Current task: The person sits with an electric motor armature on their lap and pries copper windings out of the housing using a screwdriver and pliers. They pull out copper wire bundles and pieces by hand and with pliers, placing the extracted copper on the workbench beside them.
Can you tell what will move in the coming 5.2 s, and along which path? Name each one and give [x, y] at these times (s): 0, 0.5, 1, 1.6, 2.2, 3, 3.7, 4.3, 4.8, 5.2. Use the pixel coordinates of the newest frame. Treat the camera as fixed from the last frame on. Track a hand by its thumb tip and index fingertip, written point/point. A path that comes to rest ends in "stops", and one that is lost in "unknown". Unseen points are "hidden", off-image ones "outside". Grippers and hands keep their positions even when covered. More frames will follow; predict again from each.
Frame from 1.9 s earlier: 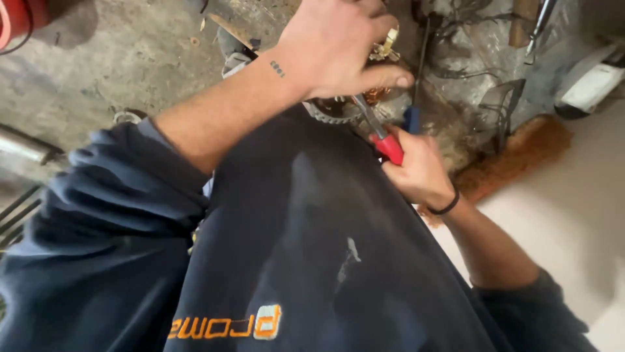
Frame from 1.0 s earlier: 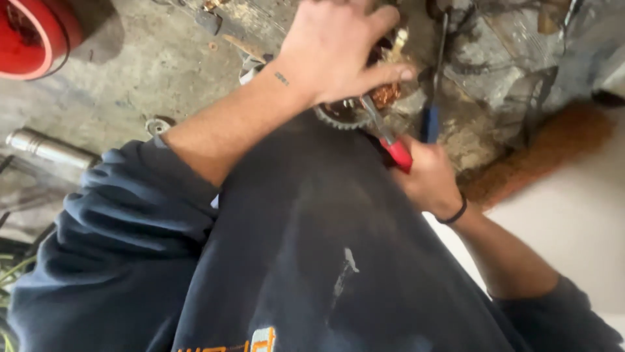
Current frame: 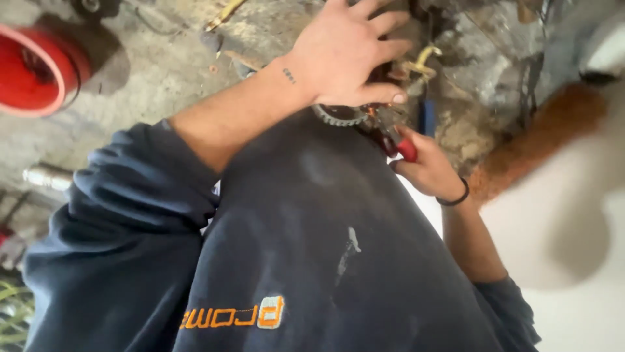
finned round motor housing: [347, 86] [337, 84] [328, 90] [348, 99] [365, 91] [371, 23] stops
red-handled pliers: [397, 141] [372, 142] [369, 141] [388, 138] [421, 129] [408, 78] hidden hidden [430, 57] [430, 57]
copper wire bundle with yellowish insulation: [400, 74] [390, 93] [377, 96] [403, 89] [440, 78] [392, 2] [410, 7] [417, 15] [420, 10] [422, 24]
pale strip of insulation paper: hidden hidden hidden hidden hidden [411, 54] [435, 30] [448, 34] [416, 98] [419, 112]
left hand: [399, 97]/[410, 39] [402, 91]/[406, 79] [386, 81]/[381, 76] [414, 82]/[417, 61] [452, 64]/[461, 50] outside [450, 6]/[415, 31] [452, 21]/[422, 35] outside/[416, 37] outside/[420, 44]
right hand: [397, 168]/[392, 131] [376, 141]/[407, 113] [382, 148]/[393, 132] [383, 152]/[374, 141] [425, 165]/[399, 127] [403, 90]/[432, 54] [446, 37]/[442, 27] [451, 42]/[462, 18] [423, 83]/[432, 77] [433, 96]/[442, 98]

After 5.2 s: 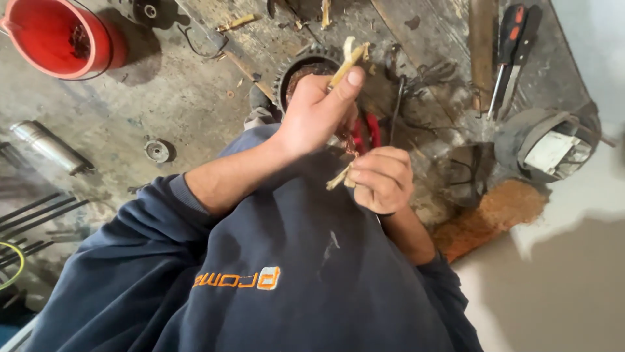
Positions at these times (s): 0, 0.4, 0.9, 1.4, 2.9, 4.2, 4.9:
finned round motor housing: [311, 84] [311, 84] [311, 84] [311, 84] [311, 84] [305, 106] [271, 94]
blue-handled screwdriver: [394, 127] [394, 127] [394, 127] [394, 127] [394, 127] [394, 127] [347, 141]
copper wire bundle with yellowish insulation: [344, 108] [346, 97] [327, 50] [259, 39] [324, 29] [351, 63] [351, 63]
pale strip of insulation paper: [339, 178] [352, 204] [406, 109] [371, 74] [371, 74] hidden hidden
left hand: [356, 78]/[346, 121] [345, 41]/[344, 93] outside/[311, 36] [232, 1]/[253, 16] [299, 39]/[310, 16] [286, 104]/[299, 60] [233, 62]/[240, 31]
right hand: [352, 166]/[356, 170] [348, 205]/[353, 202] [423, 104]/[435, 99] [389, 83]/[394, 62] [389, 36]/[395, 32] [338, 146]/[361, 113] [346, 154]/[365, 138]

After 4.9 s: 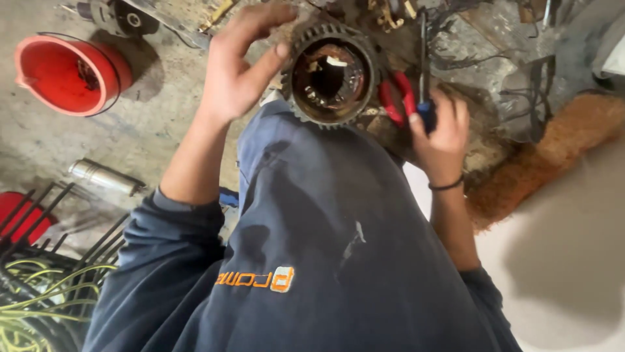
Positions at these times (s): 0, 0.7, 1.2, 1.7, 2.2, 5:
finned round motor housing: [330, 74] [326, 44] [350, 30] [364, 32] [344, 38] [238, 77]
blue-handled screwdriver: [425, 102] [442, 89] [475, 55] [429, 67] [445, 63] [349, 85]
left hand: [287, 52]/[288, 13] [295, 54]/[295, 49] [312, 54]/[310, 48] [313, 50]/[314, 39] [318, 74]/[277, 42] [257, 38]/[255, 34]
right hand: [414, 116]/[433, 92] [430, 115]/[449, 92] [473, 86]/[472, 55] [431, 91]/[425, 68] [430, 87]/[431, 68] [384, 102]/[368, 85]

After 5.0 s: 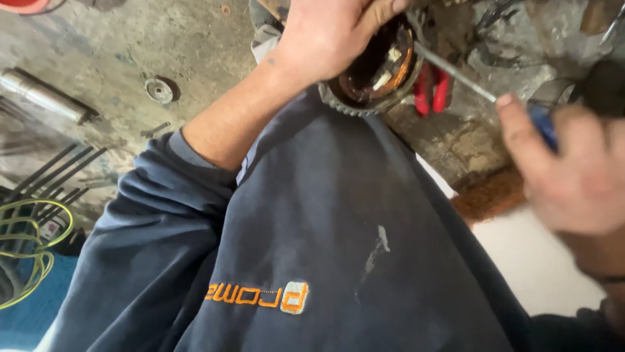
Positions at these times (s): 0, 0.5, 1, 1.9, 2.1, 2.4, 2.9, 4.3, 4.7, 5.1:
finned round motor housing: [371, 59] hidden hidden [391, 82] [388, 80] [403, 83] [410, 83] [396, 82] [400, 84] [400, 85]
blue-handled screwdriver: [522, 111] [542, 106] [542, 100] [531, 79] [552, 105] [501, 131] [471, 139] [460, 131] stops
right hand: [534, 135]/[521, 107] [551, 135]/[524, 100] [547, 124]/[512, 91] [544, 80]/[505, 76] [556, 123]/[540, 95] [485, 135]/[505, 108] [449, 143]/[472, 122] unknown

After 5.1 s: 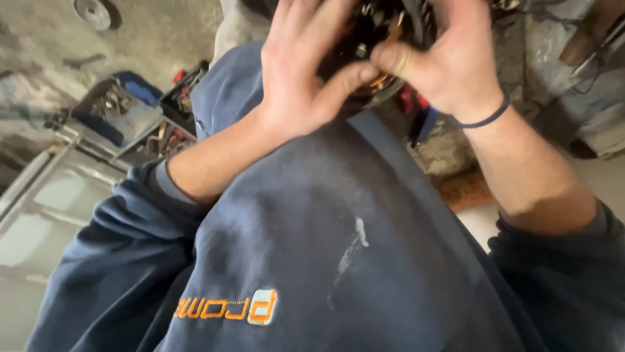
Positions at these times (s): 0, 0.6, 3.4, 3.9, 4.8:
finned round motor housing: [376, 47] [375, 44] hidden [329, 41] [345, 72]
blue-handled screwdriver: [430, 117] [430, 117] [277, 111] [275, 104] [262, 89]
left hand: [372, 68]/outside [358, 77]/outside unknown
right hand: [375, 59]/outside [379, 68]/[424, 4] [272, 127]/[284, 122] [277, 124]/[285, 118] [266, 112]/[275, 114]

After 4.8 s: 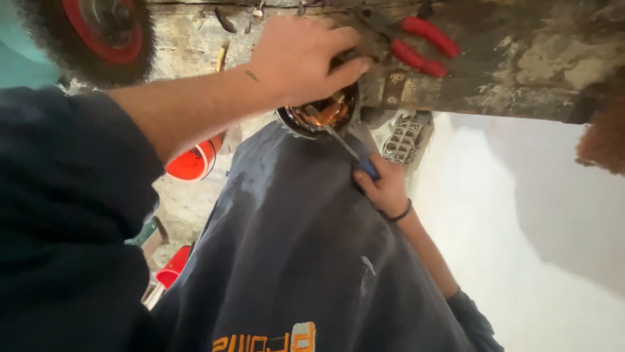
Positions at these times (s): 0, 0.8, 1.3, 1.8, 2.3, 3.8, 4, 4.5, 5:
finned round motor housing: [318, 94] [309, 94] [217, 31] [203, 31] [201, 6] [214, 65] [214, 71] [235, 65] [237, 59]
red-handled pliers: [410, 41] [410, 41] [410, 41] [410, 41] outside [343, 78] [337, 98] [299, 78] [295, 87]
blue-handled screwdriver: [363, 161] [375, 136] [423, 92] outside outside stops
left hand: [367, 59]/[351, 45] [348, 32]/[327, 41] [245, 54]/outside [216, 40]/outside [170, 2]/outside [158, 53]/[174, 34] [183, 21]/[190, 13] [215, 23]/[218, 13] [215, 14]/[219, 9]
right hand: [357, 173]/[367, 170] [361, 163]/[373, 158] [375, 114]/[384, 116] outside [345, 10]/outside [329, 100]/[331, 70] [329, 118]/[326, 79] [299, 99]/[286, 42] [297, 108]/[292, 55]

